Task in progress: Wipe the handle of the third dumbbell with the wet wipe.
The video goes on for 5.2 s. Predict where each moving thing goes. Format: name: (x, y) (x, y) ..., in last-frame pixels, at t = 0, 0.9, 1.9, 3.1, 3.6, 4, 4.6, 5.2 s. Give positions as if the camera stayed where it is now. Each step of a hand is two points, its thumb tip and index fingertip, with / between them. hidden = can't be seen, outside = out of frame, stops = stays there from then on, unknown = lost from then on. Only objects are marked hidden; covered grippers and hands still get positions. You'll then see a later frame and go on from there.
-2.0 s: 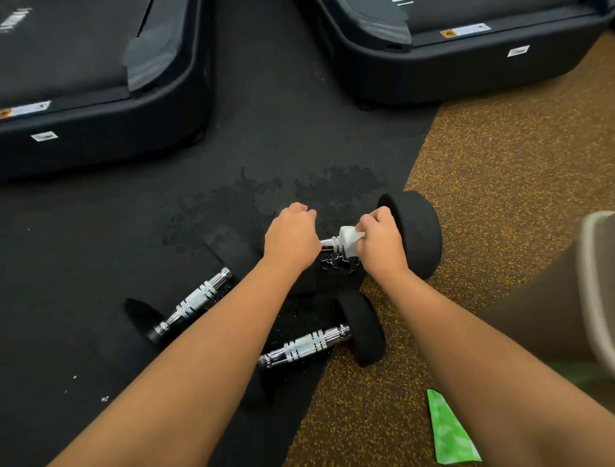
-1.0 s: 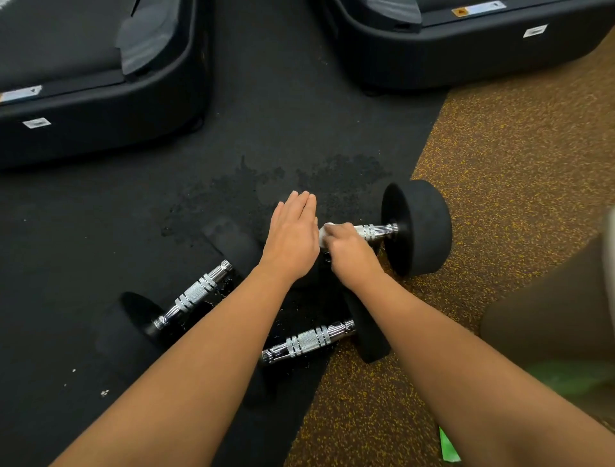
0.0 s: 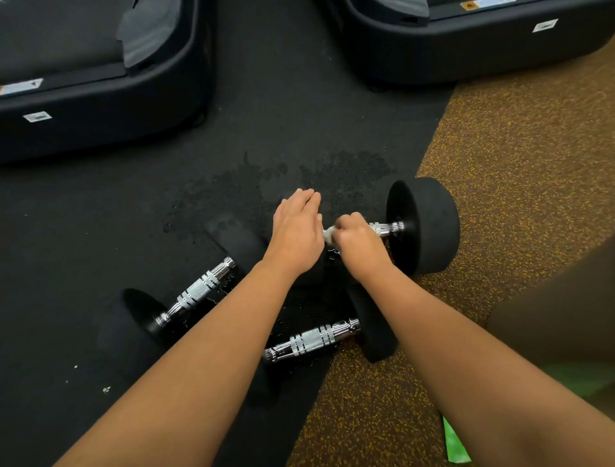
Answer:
white wet wipe: (331, 235) (333, 235) hidden (355, 235) (365, 234) (362, 232) (365, 231) (357, 229)
left hand: (316, 213)/(314, 189) (317, 214)/(315, 191) (316, 215)/(314, 191) (315, 214)/(314, 209) (316, 204)/(315, 198) (313, 207)/(313, 205) (315, 207)/(316, 202) (314, 209)/(315, 200)
right hand: (344, 249)/(341, 245) (353, 252)/(344, 244) (330, 241)/(327, 222) (362, 231)/(364, 222) (373, 230)/(376, 219) (370, 231)/(370, 221) (379, 240)/(382, 223) (364, 247)/(369, 242)

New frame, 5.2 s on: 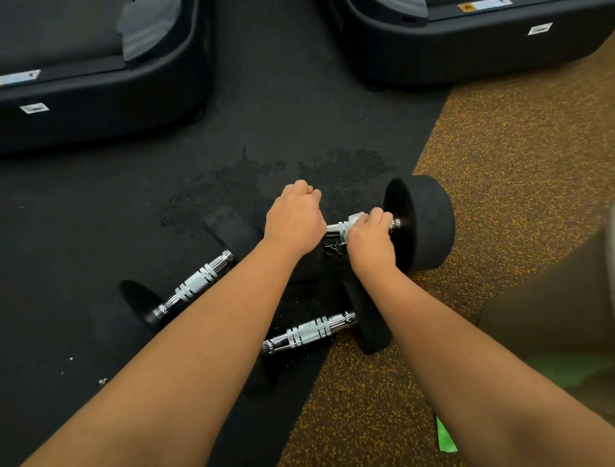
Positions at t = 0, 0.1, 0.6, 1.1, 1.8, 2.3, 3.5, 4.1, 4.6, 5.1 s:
white wet wipe: (354, 224) (349, 227) (341, 230) (332, 227) (340, 225) (357, 223) (337, 232) (336, 236) (346, 234) hidden
left hand: (312, 203)/(313, 195) (312, 203)/(312, 195) (313, 204)/(313, 195) (314, 203)/(314, 192) (311, 203)/(312, 196) (313, 204)/(314, 194) (313, 205)/(314, 198) (315, 202)/(314, 195) (315, 205)/(315, 203) (337, 222)/(342, 198)
right hand: (360, 241)/(365, 237) (361, 242)/(365, 232) (352, 236)/(349, 220) (337, 232)/(332, 214) (344, 222)/(347, 212) (366, 226)/(364, 214) (349, 241)/(354, 220) (348, 246)/(337, 220) (358, 243)/(344, 217) (346, 233)/(342, 230)

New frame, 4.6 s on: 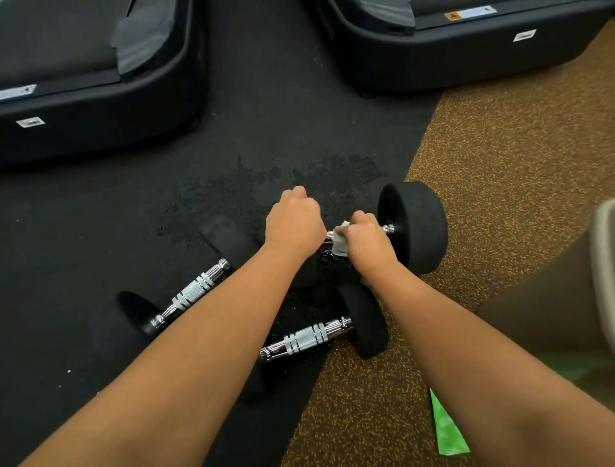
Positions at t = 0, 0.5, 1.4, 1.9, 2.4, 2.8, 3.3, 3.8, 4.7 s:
white wet wipe: (341, 240) hidden hidden (363, 232) (364, 230) (363, 228) (384, 226) (381, 234) (386, 237)
left hand: (309, 212)/(309, 210) (331, 229)/(335, 204) (337, 241)/(338, 225) (346, 234)/(348, 228) (357, 228)/(354, 227) (355, 226)/(359, 221) (383, 226)/(381, 219) (372, 235)/(375, 224) (383, 242)/(385, 231)
right hand: (352, 248)/(338, 223) (340, 239)/(336, 237) (409, 197)/(396, 184) (408, 200)/(410, 188) (409, 203)/(409, 190) stops

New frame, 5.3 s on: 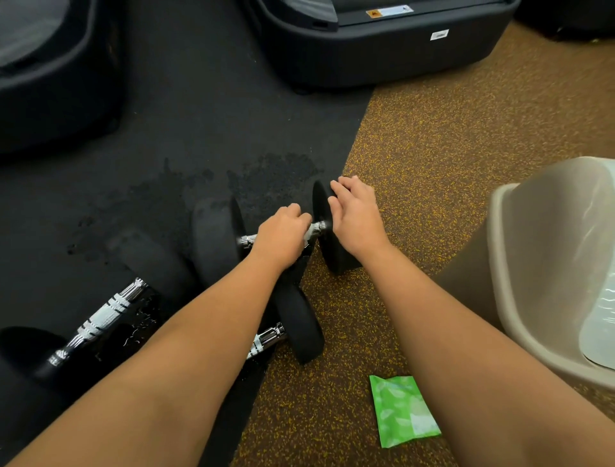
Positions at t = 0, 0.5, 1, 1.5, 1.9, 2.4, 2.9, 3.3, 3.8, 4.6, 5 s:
white wet wipe: (309, 232) (321, 229) (288, 234) (316, 224) (319, 229) (289, 235) (294, 232) (295, 233) (287, 234) (285, 233) (295, 229)
left hand: (302, 234)/(303, 223) (314, 231)/(316, 218) (272, 226)/(271, 225) (315, 216)/(312, 225) (316, 227)/(314, 223) (269, 237)/(270, 230) (269, 237)/(274, 233) (268, 238)/(271, 227) (268, 242)/(271, 227) (270, 226)/(272, 223) (294, 220)/(291, 223)

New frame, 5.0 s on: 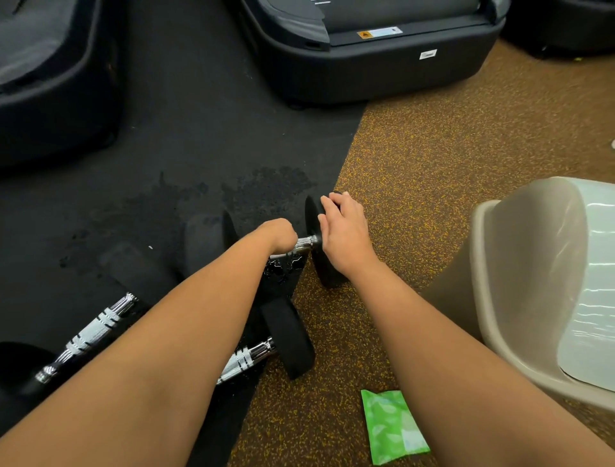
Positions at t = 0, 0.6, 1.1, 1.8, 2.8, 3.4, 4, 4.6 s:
white wet wipe: (287, 242) (303, 235) (311, 244) (311, 243) (301, 244) (284, 249) (309, 247) (284, 247)
left hand: (286, 233)/(283, 236) (305, 230)/(300, 236) (311, 250)/(306, 245) (313, 252)/(313, 243) (289, 245)/(291, 237) (257, 251)/(267, 244) (309, 247)/(308, 240) (263, 250)/(277, 233)

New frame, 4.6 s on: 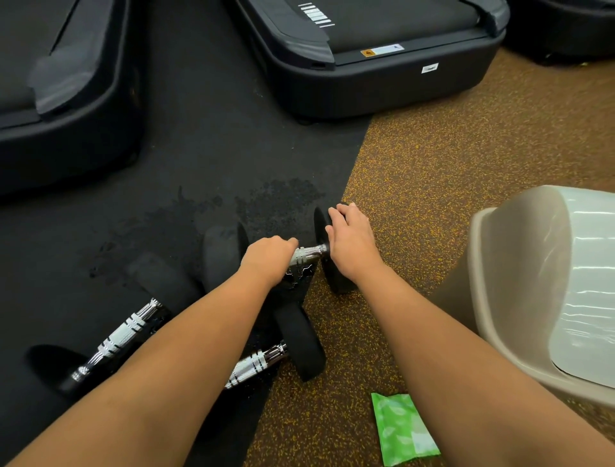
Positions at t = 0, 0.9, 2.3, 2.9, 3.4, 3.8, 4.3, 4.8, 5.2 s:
white wet wipe: (295, 255) (283, 259) (301, 252) (313, 251) (297, 256) (297, 250) (300, 250) (307, 252) (300, 254)
left hand: (275, 258)/(288, 242) (255, 258)/(269, 255) (283, 257)/(289, 252) (304, 255)/(304, 249) (281, 258)/(284, 255) (280, 258)/(286, 253) (290, 247)/(292, 246) (303, 252)/(305, 240) (291, 244)/(288, 255)
right hand: (330, 225)/(334, 206) (339, 263)/(337, 226) (339, 272)/(337, 221) (341, 273)/(338, 221) (343, 275)/(338, 222) (340, 272)/(338, 221) (341, 255)/(335, 225) (344, 256)/(337, 221) (343, 257)/(338, 220)

